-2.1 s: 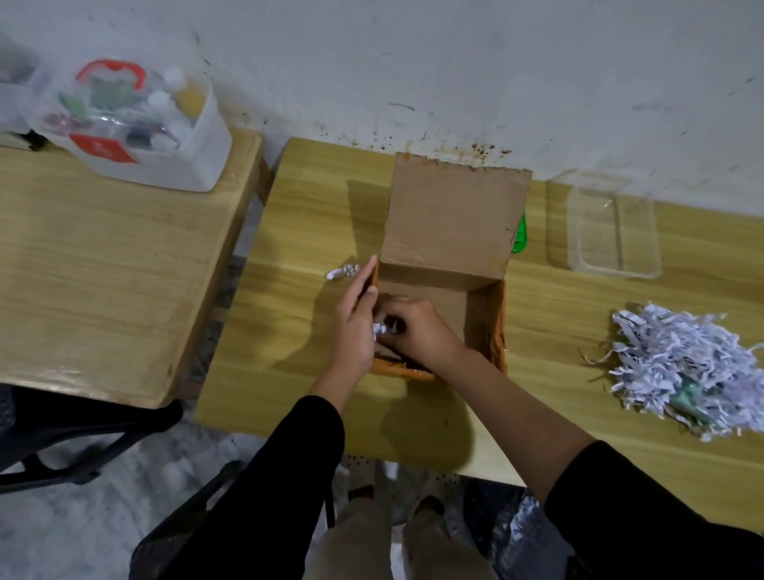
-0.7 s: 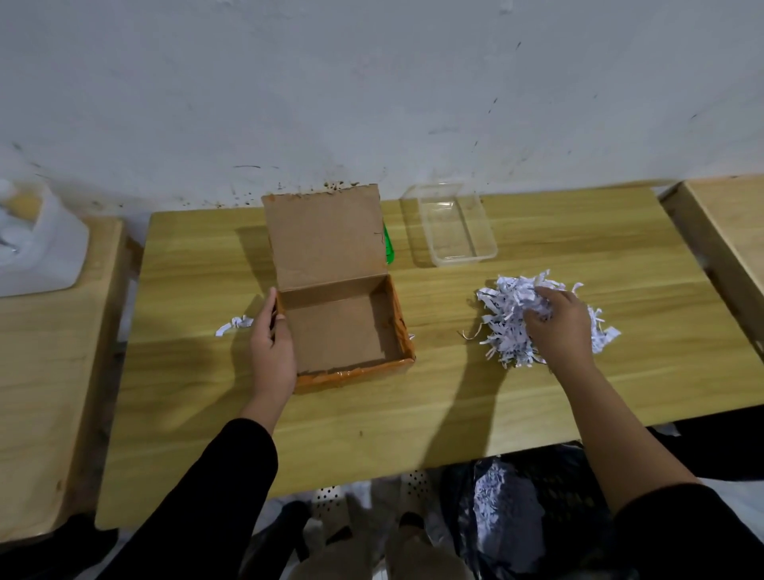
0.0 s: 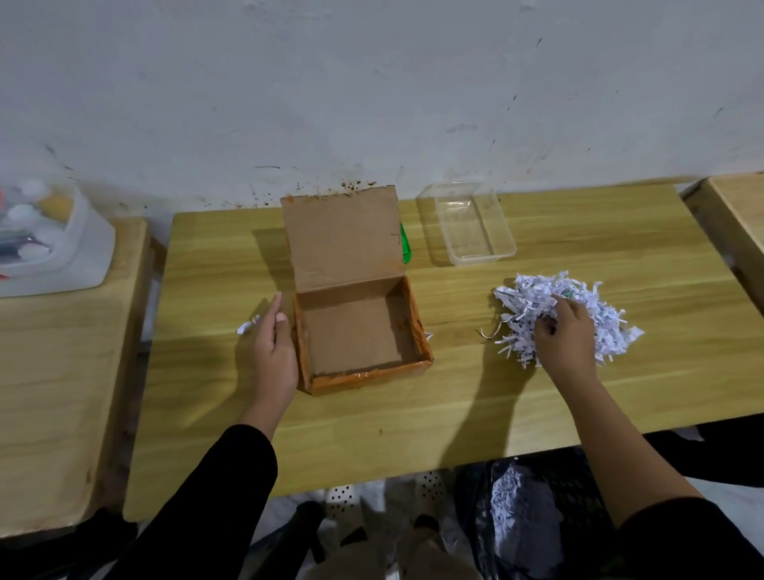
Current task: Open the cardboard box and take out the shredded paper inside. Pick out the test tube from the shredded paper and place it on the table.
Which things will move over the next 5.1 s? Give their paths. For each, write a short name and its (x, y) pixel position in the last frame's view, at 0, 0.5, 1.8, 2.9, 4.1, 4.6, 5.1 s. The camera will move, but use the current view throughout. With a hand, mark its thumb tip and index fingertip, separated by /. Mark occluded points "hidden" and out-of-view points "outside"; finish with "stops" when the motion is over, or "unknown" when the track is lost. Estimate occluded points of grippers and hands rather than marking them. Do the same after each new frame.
pile of white shredded paper: (555, 318) (555, 318) (555, 318) (545, 310) (560, 309) (554, 307) (555, 301)
mint-green test tube bundle with cardboard: hidden hidden hidden (573, 341) (564, 335) (603, 231) (551, 238)
small white paper scrap: (248, 324) (277, 338) hidden hidden hidden hidden hidden
left hand: (282, 316)/(279, 293) (273, 343)/(271, 320) (466, 336)/(439, 311) (551, 299)/(549, 278) (533, 304)/(527, 279) (541, 304)/(528, 281) (544, 292)/(543, 272)
right hand: (546, 319)/(556, 297) (544, 326)/(553, 306) (565, 329)/(558, 304) (627, 315)/(611, 298) (563, 348)/(567, 315) (595, 241)/(605, 222) (576, 246)/(575, 230)

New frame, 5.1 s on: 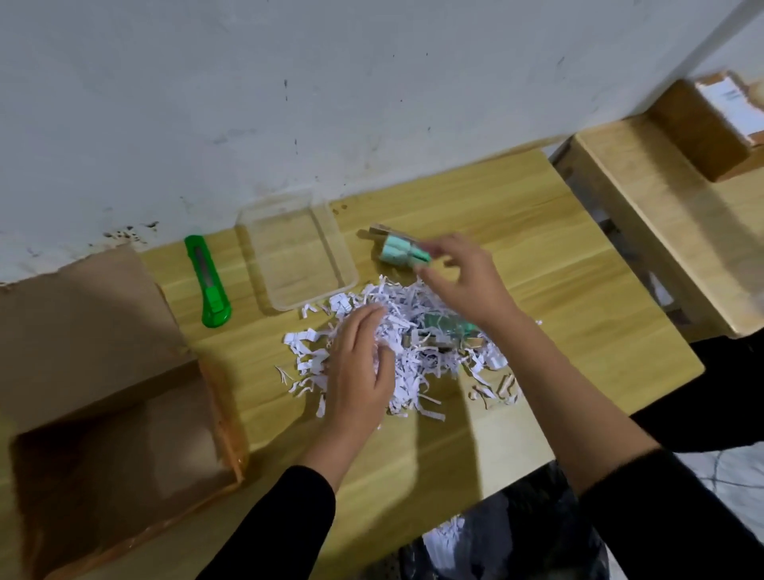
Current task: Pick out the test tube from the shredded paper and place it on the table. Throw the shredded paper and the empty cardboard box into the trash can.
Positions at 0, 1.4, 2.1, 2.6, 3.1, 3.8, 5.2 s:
pile of white shredded paper: (400, 344) (408, 340) (404, 343) (398, 337) (395, 327) (393, 348) (514, 510)
mint-green test tube bundle with cardboard: (451, 325) (487, 267) (445, 236) (452, 243) stops
left hand: (383, 337)/(385, 305) (389, 348)/(379, 322) (384, 347)/(379, 322) (368, 343)/(354, 309) (389, 357)/(367, 304) (388, 381)/(372, 350) outside/(608, 559)
right hand: (416, 266)/(416, 242) (472, 286)/(484, 246) (441, 248)/(453, 228) (491, 308)/(503, 275) (430, 360)/(448, 293) (414, 369)/(412, 333) outside

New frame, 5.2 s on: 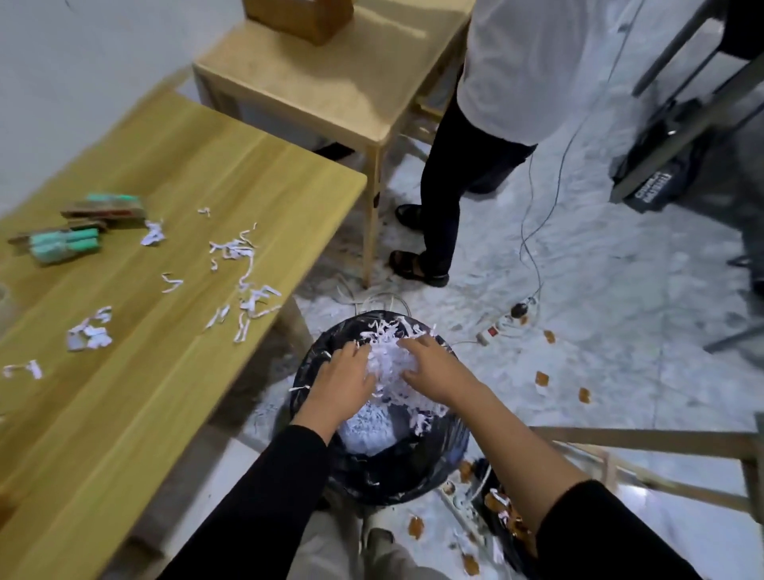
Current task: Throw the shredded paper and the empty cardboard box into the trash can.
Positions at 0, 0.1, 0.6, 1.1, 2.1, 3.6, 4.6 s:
pile of white shredded paper: (392, 368) (392, 375) (364, 416) stops
loose white paper shreds: (239, 281) (239, 281) (239, 281) (234, 267) (154, 290) (106, 328) (280, 337)
left hand: (375, 368)/(369, 339) (376, 370)/(372, 344) (274, 302)/(270, 286) (27, 385)/outside (96, 314)/(90, 296) (54, 364)/(39, 342) (134, 359)/(131, 334)
right hand: (402, 368)/(398, 338) (401, 372)/(397, 339) (316, 308)/(323, 271) (196, 320)/(239, 236) (131, 319)/(120, 244) (68, 362)/(62, 313) (281, 342)/(270, 337)

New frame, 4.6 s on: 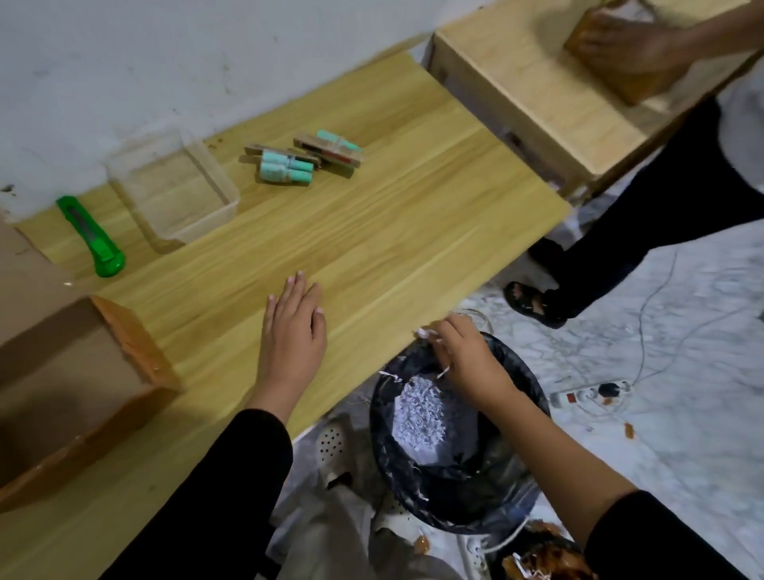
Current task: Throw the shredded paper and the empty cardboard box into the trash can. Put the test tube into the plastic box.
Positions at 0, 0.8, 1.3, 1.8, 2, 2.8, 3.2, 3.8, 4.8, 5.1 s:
open brown cardboard box: (60, 365) (60, 365) (60, 365) (88, 337) (163, 274) (491, 379) (431, 408) (431, 408) hidden hidden
mint-green test tube bundle with cardboard: (331, 149) (331, 149) (331, 149) (331, 149) (331, 149) (331, 149) (331, 149) (331, 149) (284, 133) (275, 137)
left hand: (315, 307)/(316, 281) (359, 332)/(346, 295) outside outside outside (494, 390)/(488, 364) (471, 400)/(452, 371) (370, 232)/(354, 194) (136, 196)/(108, 179) (140, 193)/(114, 176)
right hand: (440, 346)/(431, 336) (499, 385)/(524, 350) (232, 334)/(237, 285) (130, 360)/(129, 320) (202, 314)/(210, 272) (593, 457)/(594, 443) (539, 459)/(549, 444) (451, 264)/(472, 243) (280, 141)/(282, 119) (258, 192)/(261, 128)

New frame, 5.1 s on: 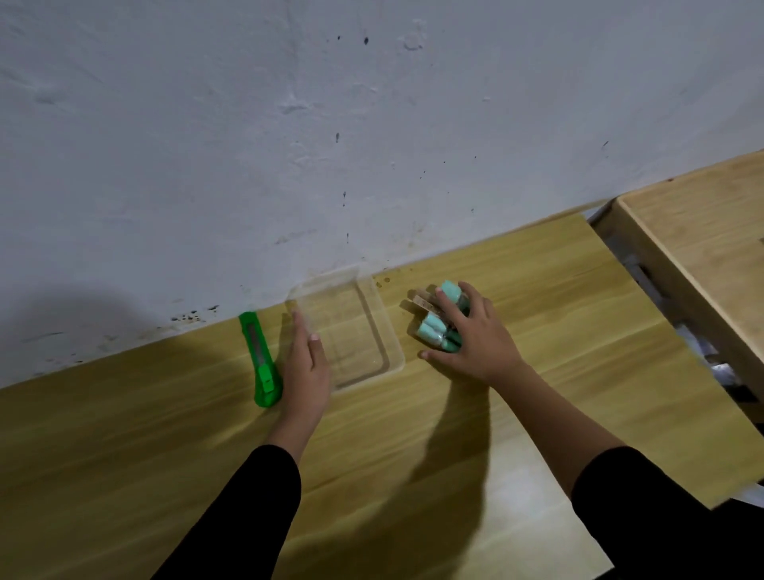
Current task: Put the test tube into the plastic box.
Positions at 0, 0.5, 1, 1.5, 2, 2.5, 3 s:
mint-green test tube bundle with cardboard: (437, 330) (431, 312) (423, 305) (349, 333) (340, 336) (344, 335) (337, 326)
mint-green test tube bundle with cardboard: (451, 299) (444, 288) (438, 279) (360, 302) stops
right hand: (421, 351)/(439, 286) (418, 325)/(437, 270) (405, 315)/(436, 257) (340, 350)/(346, 291) (328, 350)/(349, 289) (355, 358)/(355, 303) (338, 350)/(352, 307)

